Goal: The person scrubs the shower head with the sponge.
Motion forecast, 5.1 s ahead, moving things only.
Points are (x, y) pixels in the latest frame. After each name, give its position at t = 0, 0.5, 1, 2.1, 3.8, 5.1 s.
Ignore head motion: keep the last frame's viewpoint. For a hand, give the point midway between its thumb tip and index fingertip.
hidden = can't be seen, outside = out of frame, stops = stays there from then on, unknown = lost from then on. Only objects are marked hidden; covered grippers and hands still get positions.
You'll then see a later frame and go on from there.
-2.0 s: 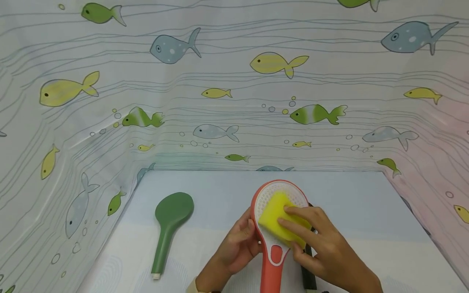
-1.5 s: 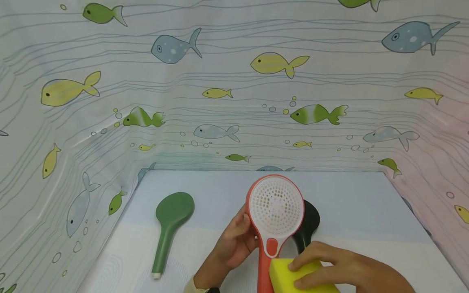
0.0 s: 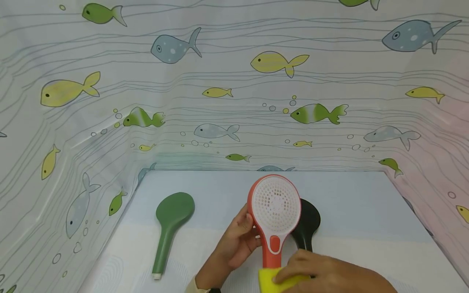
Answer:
red shower head: (275, 233) (262, 224) (266, 214) (254, 214) (252, 213) (259, 215)
yellow sponge: (280, 282) (287, 238) (266, 242) hidden hidden (282, 208)
left hand: (253, 206) (245, 200) (246, 201) (231, 192) (232, 193) (239, 198)
right hand: outside (287, 250) (263, 256) unknown

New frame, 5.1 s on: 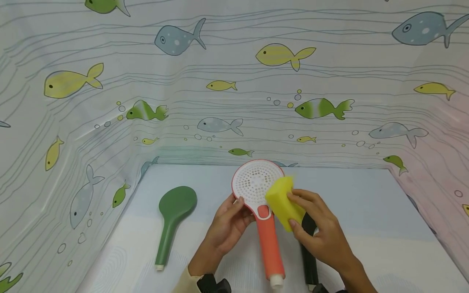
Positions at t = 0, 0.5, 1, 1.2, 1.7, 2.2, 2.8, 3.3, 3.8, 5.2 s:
red shower head: (262, 210) (253, 205) (251, 200) (252, 201) (267, 214) (263, 212) (252, 205) (247, 207) (240, 205) (258, 215)
yellow sponge: (286, 203) (275, 251) (293, 241) (301, 236) (299, 197) (286, 204) (271, 221) (268, 240) (269, 291) (276, 209)
left hand: (242, 193) (234, 190) (230, 187) (232, 188) (247, 195) (237, 189) (240, 196) (231, 188) (232, 187) (255, 210)
right hand: (286, 212) (277, 257) outside (304, 236) (301, 199) (288, 206) (272, 223) (267, 244) outside (275, 217)

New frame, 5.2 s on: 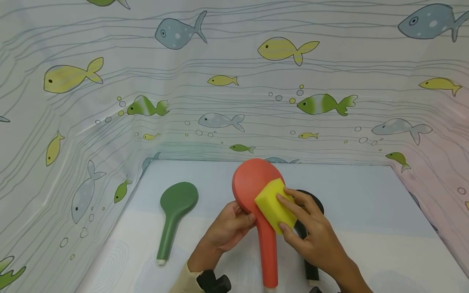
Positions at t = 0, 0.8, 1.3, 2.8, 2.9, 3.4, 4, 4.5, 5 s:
red shower head: (259, 212) (259, 206) (259, 204) (244, 191) (242, 190) (243, 190) (254, 196) (244, 191) (232, 184)
yellow sponge: (277, 206) (281, 201) (279, 201) (260, 241) (260, 255) (280, 256) (277, 198) (261, 222) (266, 292)
left hand: (257, 206) (252, 201) (251, 199) (226, 183) (224, 182) (224, 182) (236, 186) (225, 182) (214, 178)
right hand: (277, 214) (280, 209) (278, 210) (258, 257) (257, 274) (278, 262) (278, 202) (261, 225) outside

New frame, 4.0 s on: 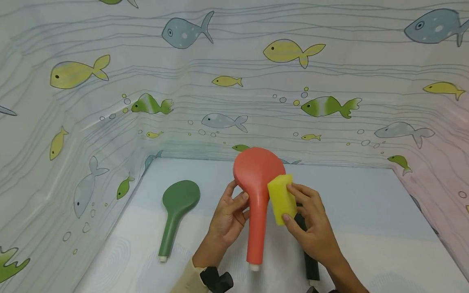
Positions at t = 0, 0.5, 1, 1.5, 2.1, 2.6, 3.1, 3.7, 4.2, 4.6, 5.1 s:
red shower head: (259, 196) (248, 191) (236, 184) (251, 195) (243, 188) (230, 183) (237, 181) (244, 182) (243, 182) (231, 178) (227, 178)
yellow sponge: (282, 199) (265, 223) (271, 292) (283, 206) (272, 219) (270, 258) (283, 229) (255, 227) (251, 242) (259, 222) (240, 254)
left hand: (240, 186) (229, 182) (219, 178) (231, 187) (224, 183) (211, 179) (219, 177) (225, 178) (224, 177) (212, 173) (206, 173)
right hand: (282, 203) (266, 225) outside (288, 201) (270, 216) (266, 254) (283, 226) (250, 240) (248, 257) (257, 220) (241, 242)

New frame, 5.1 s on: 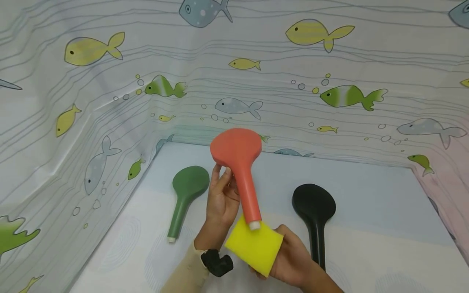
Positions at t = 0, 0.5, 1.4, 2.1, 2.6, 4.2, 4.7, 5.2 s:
red shower head: (241, 169) (241, 170) (250, 157) (243, 186) (250, 195) (255, 205) (264, 196) (264, 196)
yellow sponge: (254, 246) (285, 280) (309, 265) (315, 262) (320, 261) hidden (371, 173) (367, 173)
left hand: (221, 162) (221, 161) (227, 161) (224, 185) (229, 192) (226, 200) (280, 217) (301, 225)
right hand: (256, 234) (279, 273) (307, 254) (314, 252) (319, 251) unknown

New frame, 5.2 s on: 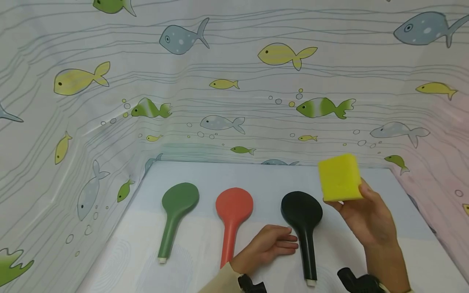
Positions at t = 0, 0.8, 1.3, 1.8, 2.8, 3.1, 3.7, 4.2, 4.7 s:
yellow sponge: (340, 178) (335, 179) (335, 181) (331, 185) (297, 203) (319, 191) (359, 182) (281, 212) (305, 197)
black shower head: (304, 227) (303, 227) (296, 220) (279, 197) (279, 215) (285, 213) (286, 213) (294, 201) (289, 219)
left hand: (289, 233) (296, 227) (289, 216) (271, 196) (272, 208) (275, 214) (276, 214) (277, 215) (282, 218)
right hand: (348, 175) (343, 177) (342, 179) (335, 186) (296, 215) (318, 200) (354, 185) (279, 225) (302, 207)

